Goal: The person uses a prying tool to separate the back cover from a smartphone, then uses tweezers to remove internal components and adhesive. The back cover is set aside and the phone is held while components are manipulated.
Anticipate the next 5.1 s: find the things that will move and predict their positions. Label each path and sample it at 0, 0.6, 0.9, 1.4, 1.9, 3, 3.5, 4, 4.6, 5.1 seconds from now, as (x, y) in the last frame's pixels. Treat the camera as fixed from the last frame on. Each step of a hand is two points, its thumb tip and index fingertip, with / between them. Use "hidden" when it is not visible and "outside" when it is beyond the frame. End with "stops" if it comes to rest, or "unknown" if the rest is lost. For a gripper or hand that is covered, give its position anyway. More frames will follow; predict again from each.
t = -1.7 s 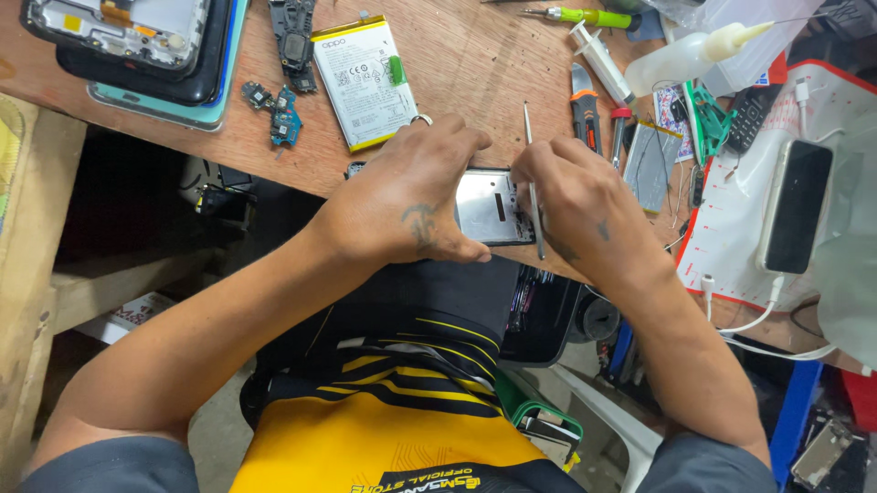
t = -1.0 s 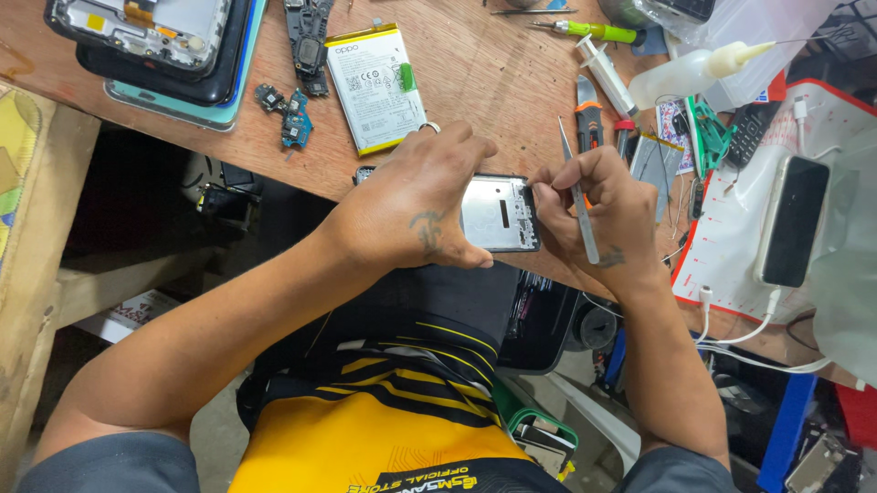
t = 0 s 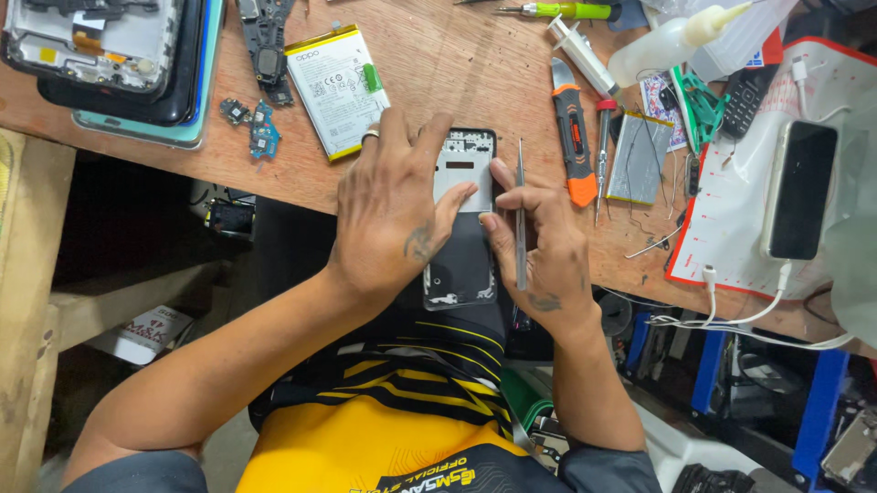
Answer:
opened smartphone frame: (459, 219) (470, 218) (471, 210) (475, 209) (472, 213) stops
metal tweezers: (521, 219) (551, 257) (535, 276) (536, 275) (534, 266) (535, 284) (514, 236) (513, 248) (535, 323) (525, 293)
left hand: (469, 192)/(445, 115) (468, 175)/(456, 142) (468, 179)/(463, 153) (478, 193)/(466, 158) (477, 195)/(452, 119) (474, 190)/(451, 121) (473, 193)/(453, 120) (471, 192)/(450, 118) (469, 191)/(452, 121) (469, 191)/(456, 123)
right hand: (494, 215)/(511, 201) (559, 265)/(536, 226) (504, 266)/(516, 242) (517, 245)/(522, 234) (517, 229)/(517, 218) (518, 253)/(521, 242) (495, 206)/(500, 189) (503, 228)/(499, 197) (527, 299)/(518, 276) (523, 274)/(517, 250)

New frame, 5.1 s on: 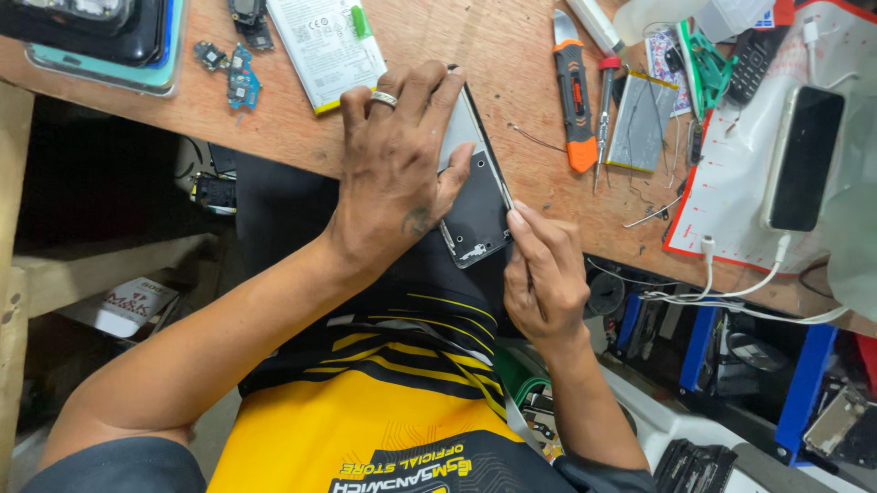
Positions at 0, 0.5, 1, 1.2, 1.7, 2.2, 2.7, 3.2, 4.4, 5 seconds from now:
metal tweezers: (525, 260) (546, 288) (544, 286) (530, 257) (534, 271) (553, 284) (554, 297) (554, 292) (560, 279) (524, 211)
left hand: (468, 152)/(455, 75) (473, 154)/(451, 74) (483, 168)/(450, 71) (482, 169)/(449, 71) (481, 166)/(446, 68) stops
right hand: (523, 241)/(517, 215) (538, 261)/(530, 237) (533, 258)/(528, 235) (523, 240)/(520, 214) (529, 250)/(520, 225) (549, 266)/(540, 245) (550, 277)/(544, 255) (550, 274)/(544, 249) (553, 265)/(546, 239) (515, 188)/(507, 165)

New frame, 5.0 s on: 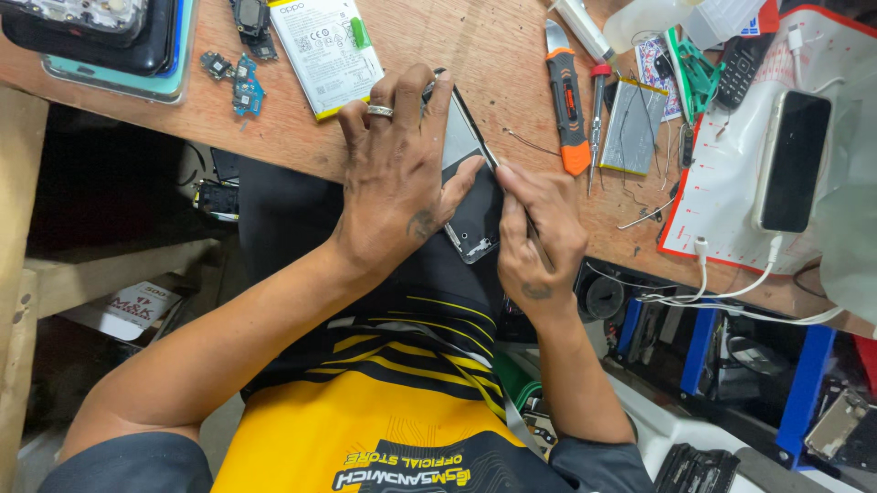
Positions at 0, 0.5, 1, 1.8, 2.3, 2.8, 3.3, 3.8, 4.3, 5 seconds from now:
opened smartphone frame: (460, 168) (462, 170) (453, 165) (464, 162) (464, 157) (475, 165) (487, 181) (490, 174) (495, 193) (495, 195)
metal tweezers: (522, 214) (528, 169) (510, 179) outside (558, 27) (555, 101) (553, 156) (557, 181) (563, 172) (565, 165)
left hand: (477, 165)/(441, 77) (475, 167)/(438, 75) (474, 163)/(435, 52) (482, 152)/(440, 38) (480, 145)/(438, 36) (485, 136)/(469, 62) (502, 118)/(490, 108) (480, 88)/(477, 90) (485, 141)/(474, 141) (471, 148)/(474, 137)
right hand: (513, 192)/(504, 169) (508, 152)/(496, 126) (492, 154)/(484, 127) outside outside outside (537, 176)/(556, 147) (545, 170)/(547, 168) (555, 167)/(563, 163) (552, 169)/(564, 164)

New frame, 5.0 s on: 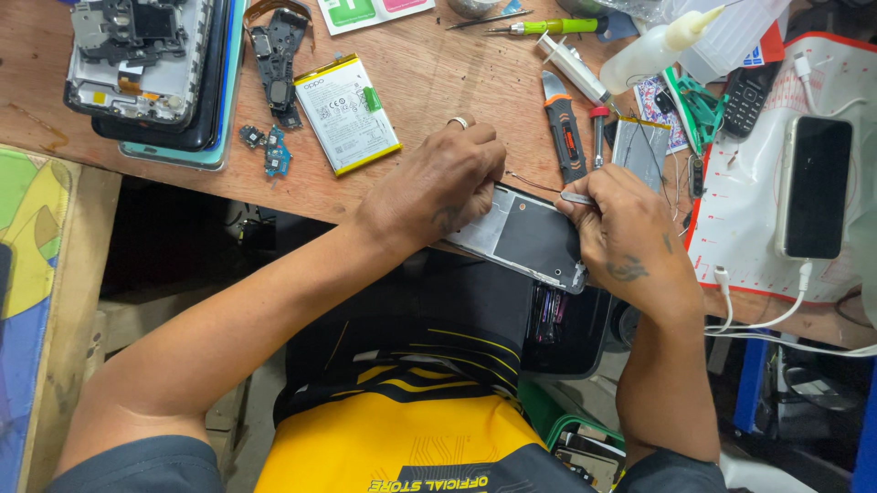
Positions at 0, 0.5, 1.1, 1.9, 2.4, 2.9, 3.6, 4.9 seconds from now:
left hand: (485, 187)/(487, 178) (484, 168)/(489, 159) (479, 183)/(486, 170) (474, 196)/(478, 170) (475, 191)/(476, 171) (470, 174)/(462, 164) (486, 183)/(474, 172) (477, 170)/(478, 158)
right hand: (564, 204)/(576, 198) (565, 193)/(577, 196) (567, 195)/(571, 196) (553, 209)/(564, 207) (552, 206)/(565, 204) (553, 207)/(565, 207) (549, 211)/(561, 214) (549, 213)/(560, 214)

